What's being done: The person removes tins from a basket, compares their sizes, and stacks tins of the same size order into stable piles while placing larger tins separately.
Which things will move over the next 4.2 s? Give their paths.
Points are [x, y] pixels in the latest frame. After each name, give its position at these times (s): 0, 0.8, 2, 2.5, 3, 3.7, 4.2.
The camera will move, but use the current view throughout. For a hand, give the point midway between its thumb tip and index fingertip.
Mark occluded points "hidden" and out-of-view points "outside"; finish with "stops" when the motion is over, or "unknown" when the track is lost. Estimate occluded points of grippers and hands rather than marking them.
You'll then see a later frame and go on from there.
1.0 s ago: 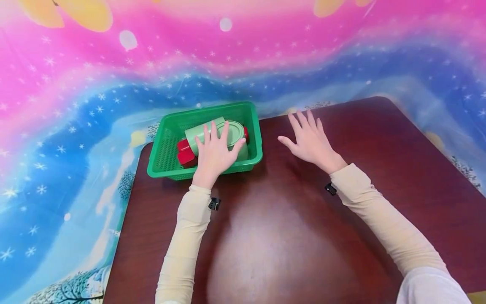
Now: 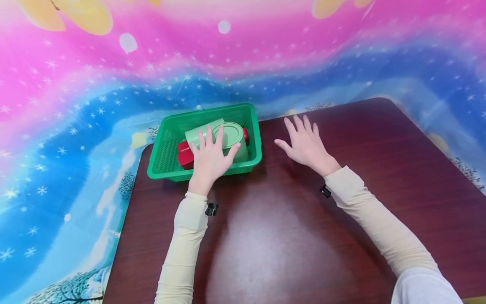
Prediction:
large green cylindrical tin: [232, 139] [232, 139] [226, 142] [227, 136] [236, 124] [283, 112] [302, 129]
right hand: [284, 130] [277, 127] [230, 132] [229, 120] [245, 102] [291, 87] [310, 91]

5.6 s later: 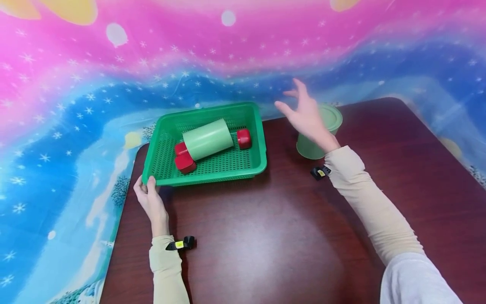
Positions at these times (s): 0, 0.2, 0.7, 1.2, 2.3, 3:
right hand: [288, 89] [279, 92] [242, 107] [210, 120] [190, 143] [181, 141]

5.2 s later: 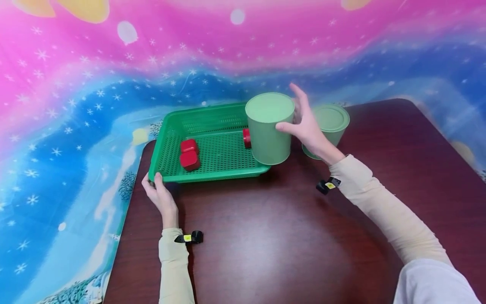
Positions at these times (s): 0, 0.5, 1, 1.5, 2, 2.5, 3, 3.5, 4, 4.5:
large green cylindrical tin: [270, 127] [268, 127] [289, 129] [317, 138] [325, 137] stops
right hand: [285, 102] [276, 135] [310, 120] [329, 117] [322, 113] [317, 103] [293, 105] [262, 113] [238, 128] [235, 139]

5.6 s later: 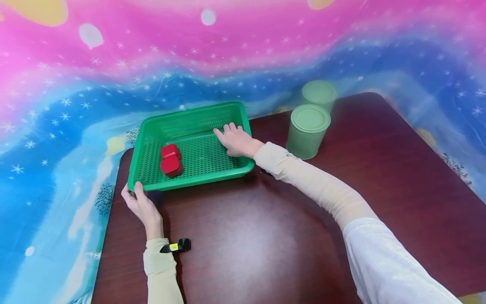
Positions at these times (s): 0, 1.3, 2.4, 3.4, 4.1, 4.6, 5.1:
small red square tin: hidden [223, 157] [244, 121] [277, 124] [280, 141] [278, 155] [279, 155]
right hand: [222, 140] [217, 150] [244, 112] [279, 115] [280, 135] [278, 145] [280, 148]

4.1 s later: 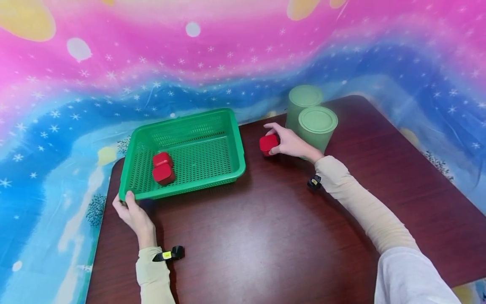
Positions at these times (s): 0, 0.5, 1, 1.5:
small red square tin: [269, 144] [267, 158] stops
right hand: [269, 138] [268, 149] [270, 152] [263, 137]

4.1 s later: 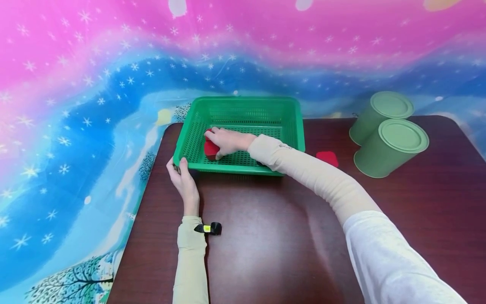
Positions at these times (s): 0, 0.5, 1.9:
small red square tin: [212, 149] [211, 150] [246, 121]
right hand: [211, 148] [211, 149] [244, 111]

